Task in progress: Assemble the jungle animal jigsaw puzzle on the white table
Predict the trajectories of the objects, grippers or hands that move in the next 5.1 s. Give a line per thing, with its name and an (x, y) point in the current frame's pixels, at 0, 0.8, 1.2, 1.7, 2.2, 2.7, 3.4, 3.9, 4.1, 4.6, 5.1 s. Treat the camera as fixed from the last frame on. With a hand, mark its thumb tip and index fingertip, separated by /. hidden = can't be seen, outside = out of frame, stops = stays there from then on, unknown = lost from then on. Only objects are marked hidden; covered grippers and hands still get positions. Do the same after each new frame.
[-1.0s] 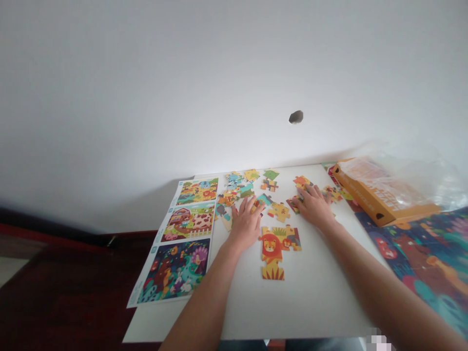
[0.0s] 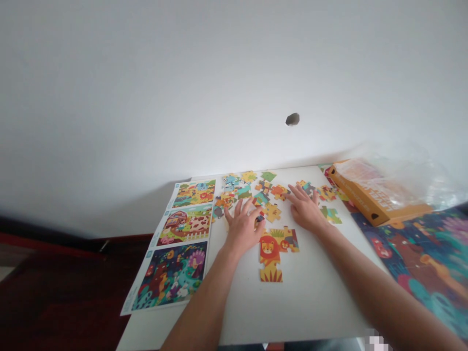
orange lion body puzzle piece: (279, 192) (285, 200) (285, 203) (303, 202) (289, 199) (288, 214) (285, 245) (283, 262) stops
green and yellow edge puzzle piece: (331, 214) (331, 214) (331, 214) (335, 215) hidden hidden (302, 200) stops
yellow and navy puzzle piece: (259, 218) (255, 216) (255, 213) (254, 210) (258, 213) (263, 210) stops
left hand: (261, 223)/(262, 210) (257, 221)/(261, 207) (267, 232)/(275, 221) (250, 213)/(235, 202) (261, 220)/(249, 199) (266, 232)/(272, 215) (260, 240)/(268, 240) (261, 243)/(268, 241) (262, 244)/(268, 241) (268, 253)/(270, 240) (267, 256)/(270, 239)
right hand: (294, 206)/(283, 197) (293, 207)/(288, 192) (291, 205)/(288, 204) (308, 207)/(302, 195) (296, 200)/(292, 189) unknown

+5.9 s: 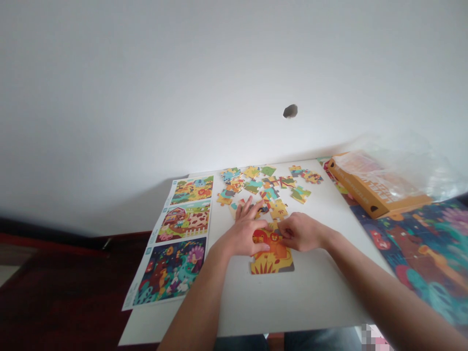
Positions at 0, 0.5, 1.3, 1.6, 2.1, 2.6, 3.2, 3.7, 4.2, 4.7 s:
assembled lion puzzle section: (269, 248) (270, 248) (272, 251) (272, 252) (272, 253) (275, 258) stops
yellow puzzle piece with red tip: (278, 209) (278, 209) (280, 207) (281, 207) (278, 209) (274, 211) (270, 214) (267, 213) (270, 209) (281, 201)
yellow and navy puzzle piece: (263, 208) (263, 208) (263, 208) (262, 208) (256, 204) (256, 203) (256, 205) (252, 200) (267, 191) (267, 191)
left hand: (267, 250)/(269, 233) (270, 248)/(268, 234) (271, 251)/(273, 239) (269, 245)/(275, 236) (249, 217)/(256, 208) (263, 234)/(266, 210) (266, 231)/(269, 210) (249, 214)/(264, 205) (236, 213)/(246, 204) (247, 210)/(254, 207)
right hand: (286, 241)/(293, 239) (279, 240)/(288, 239) (286, 213)/(284, 205) (292, 212)/(281, 209) (292, 212)/(279, 212) (287, 212)/(276, 211) (275, 234)/(270, 210) (271, 232)/(268, 232) (277, 214)/(272, 209) (291, 202)/(284, 198)

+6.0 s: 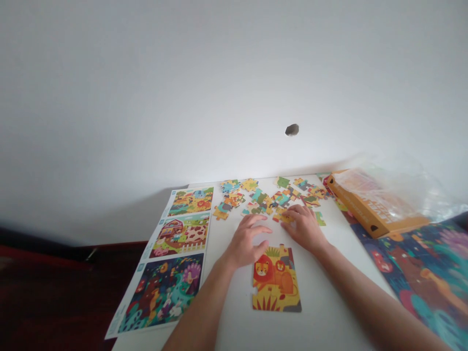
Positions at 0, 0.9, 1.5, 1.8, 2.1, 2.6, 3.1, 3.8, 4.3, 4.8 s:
yellow puzzle piece with red tip: (282, 215) (285, 215) (285, 214) (285, 213) (279, 220) (268, 232) (263, 235) (267, 229) stops
left hand: (266, 242)/(272, 235) (274, 266)/(278, 250) (266, 259)/(265, 246) (264, 256)/(264, 246) (265, 253)/(266, 242) (261, 243)/(268, 224) (249, 238)/(262, 228) (253, 247)/(267, 228) (261, 243)/(269, 220) (260, 228)/(266, 225)
right hand: (284, 222)/(283, 216) (284, 226)/(280, 218) (291, 220)/(286, 212) (290, 221)/(290, 208) (283, 227)/(280, 214) (273, 241)/(271, 231) (269, 244)/(267, 236) (272, 239)/(269, 231) (274, 234)/(272, 228) (272, 237)/(269, 228)

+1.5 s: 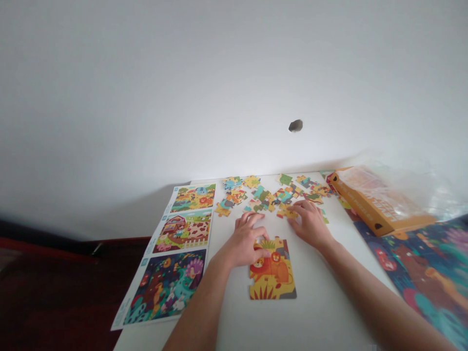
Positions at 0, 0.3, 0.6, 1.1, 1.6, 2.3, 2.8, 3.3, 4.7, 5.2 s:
yellow puzzle piece with red tip: (287, 212) (287, 210) (281, 217) (270, 228) (265, 232) (268, 226) (272, 222) (269, 225) (280, 218) (275, 224)
left hand: (268, 256)/(267, 243) (266, 253)/(266, 242) (267, 249)/(267, 238) (263, 239)/(270, 221) (251, 234)/(264, 225) (255, 243)/(269, 225) (263, 240)/(271, 217) (262, 224)/(268, 222) (270, 247)/(275, 218) (260, 249)/(268, 215)
right hand: (293, 217)/(289, 209) (292, 218)/(293, 206) (285, 224)/(282, 211) (275, 238)/(273, 228) (271, 241)/(268, 233) (274, 236)/(271, 228) (276, 230)/(274, 225) (274, 234)/(271, 225) (285, 220)/(284, 203) (279, 226)/(277, 214)

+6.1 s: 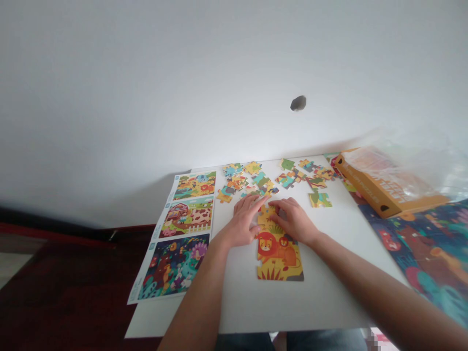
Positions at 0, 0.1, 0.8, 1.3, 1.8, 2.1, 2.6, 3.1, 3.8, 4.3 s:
yellow puzzle piece with red tip: (268, 214) (268, 215) (268, 215) (274, 207) (297, 196) (298, 196) (290, 201) (289, 202) (289, 198) (290, 197)
left hand: (257, 227)/(268, 198) (257, 227)/(268, 198) (257, 228)/(268, 197) (258, 227)/(267, 197) (257, 228)/(269, 204) (259, 227)/(270, 209) (255, 212)/(260, 201) (250, 208)/(253, 201) (257, 209)/(256, 202) (260, 209)/(258, 202)
right hand: (273, 216)/(269, 206) (272, 216)/(269, 206) (273, 215)/(269, 205) (281, 207)/(278, 199) (307, 196)/(302, 188) (308, 196)/(303, 187) (295, 198)/(298, 190) (285, 206)/(285, 198) (280, 214)/(278, 207) (271, 244)/(262, 227)

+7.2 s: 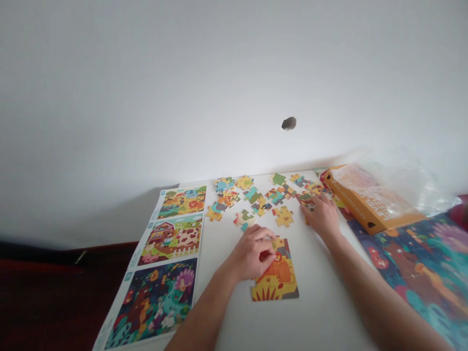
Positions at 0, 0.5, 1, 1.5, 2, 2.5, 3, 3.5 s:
assembled lion puzzle section: (274, 270) (269, 276) (266, 290) stops
green and brown striped puzzle piece: (307, 201) (296, 201) (276, 235) (276, 238) (269, 240) stops
left hand: (272, 252)/(271, 258) (272, 260)/(271, 263) (273, 258)/(268, 263) (268, 255)/(270, 226) (268, 264)/(268, 227) (268, 265)/(268, 238) (268, 265)/(265, 240) (267, 265)/(262, 251)
right hand: (303, 205)/(306, 202) (296, 208)/(299, 198) (284, 227)/(272, 219) (278, 225)/(266, 221) (273, 227)/(265, 224) (272, 233)/(266, 229) (275, 249)/(269, 230) (273, 248)/(270, 233)

